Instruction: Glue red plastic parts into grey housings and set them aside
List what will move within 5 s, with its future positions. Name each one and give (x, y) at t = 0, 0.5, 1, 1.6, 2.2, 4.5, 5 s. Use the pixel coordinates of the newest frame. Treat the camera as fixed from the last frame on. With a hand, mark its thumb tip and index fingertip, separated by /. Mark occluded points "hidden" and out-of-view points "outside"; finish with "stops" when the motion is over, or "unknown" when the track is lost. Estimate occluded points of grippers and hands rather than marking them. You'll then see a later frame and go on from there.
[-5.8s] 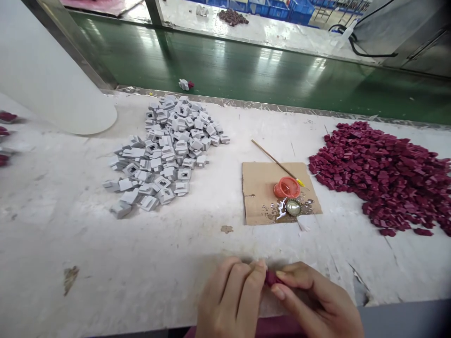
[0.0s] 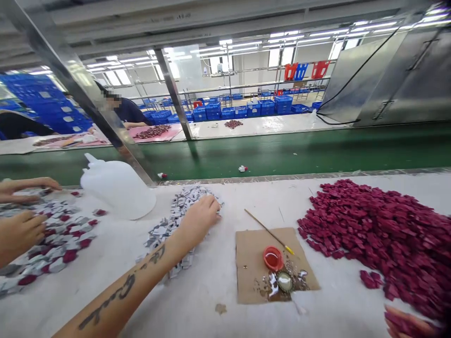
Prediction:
grey housing: hidden hidden hidden outside outside (214, 178) (214, 178)
red plastic part: hidden (307, 305) (278, 275) outside outside (217, 178) (217, 178)
red plastic part: hidden hidden hidden hidden hidden (282, 281) (272, 334)

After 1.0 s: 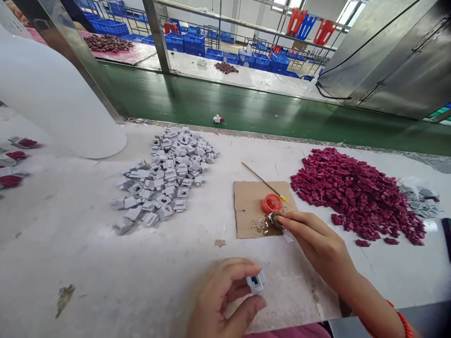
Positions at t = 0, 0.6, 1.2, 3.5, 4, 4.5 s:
grey housing: hidden (254, 268) (250, 265) (218, 117) stops
red plastic part: (277, 217) (268, 274) (259, 271) (222, 117) stops
red plastic part: hidden hidden hidden (281, 220) (281, 256) (267, 266)
right hand: (293, 227)/(278, 220) (284, 291)/(275, 285) (280, 304)/(262, 283) (295, 227)/(281, 220) (293, 264)/(286, 253) (280, 281)/(271, 271)

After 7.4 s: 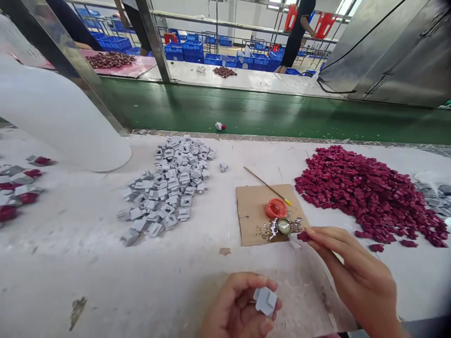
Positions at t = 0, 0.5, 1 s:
red plastic part: (304, 237) (283, 224) (294, 250)
right hand: (313, 244)/(304, 235) (300, 232)/(283, 226) (305, 260)/(296, 249)

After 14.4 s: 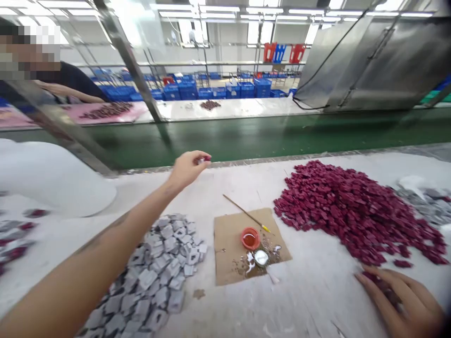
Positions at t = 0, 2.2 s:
grey housing: (200, 161) (159, 175)
red plastic part: (207, 159) (164, 176)
left hand: (200, 158)/(204, 161) outside/(240, 329)

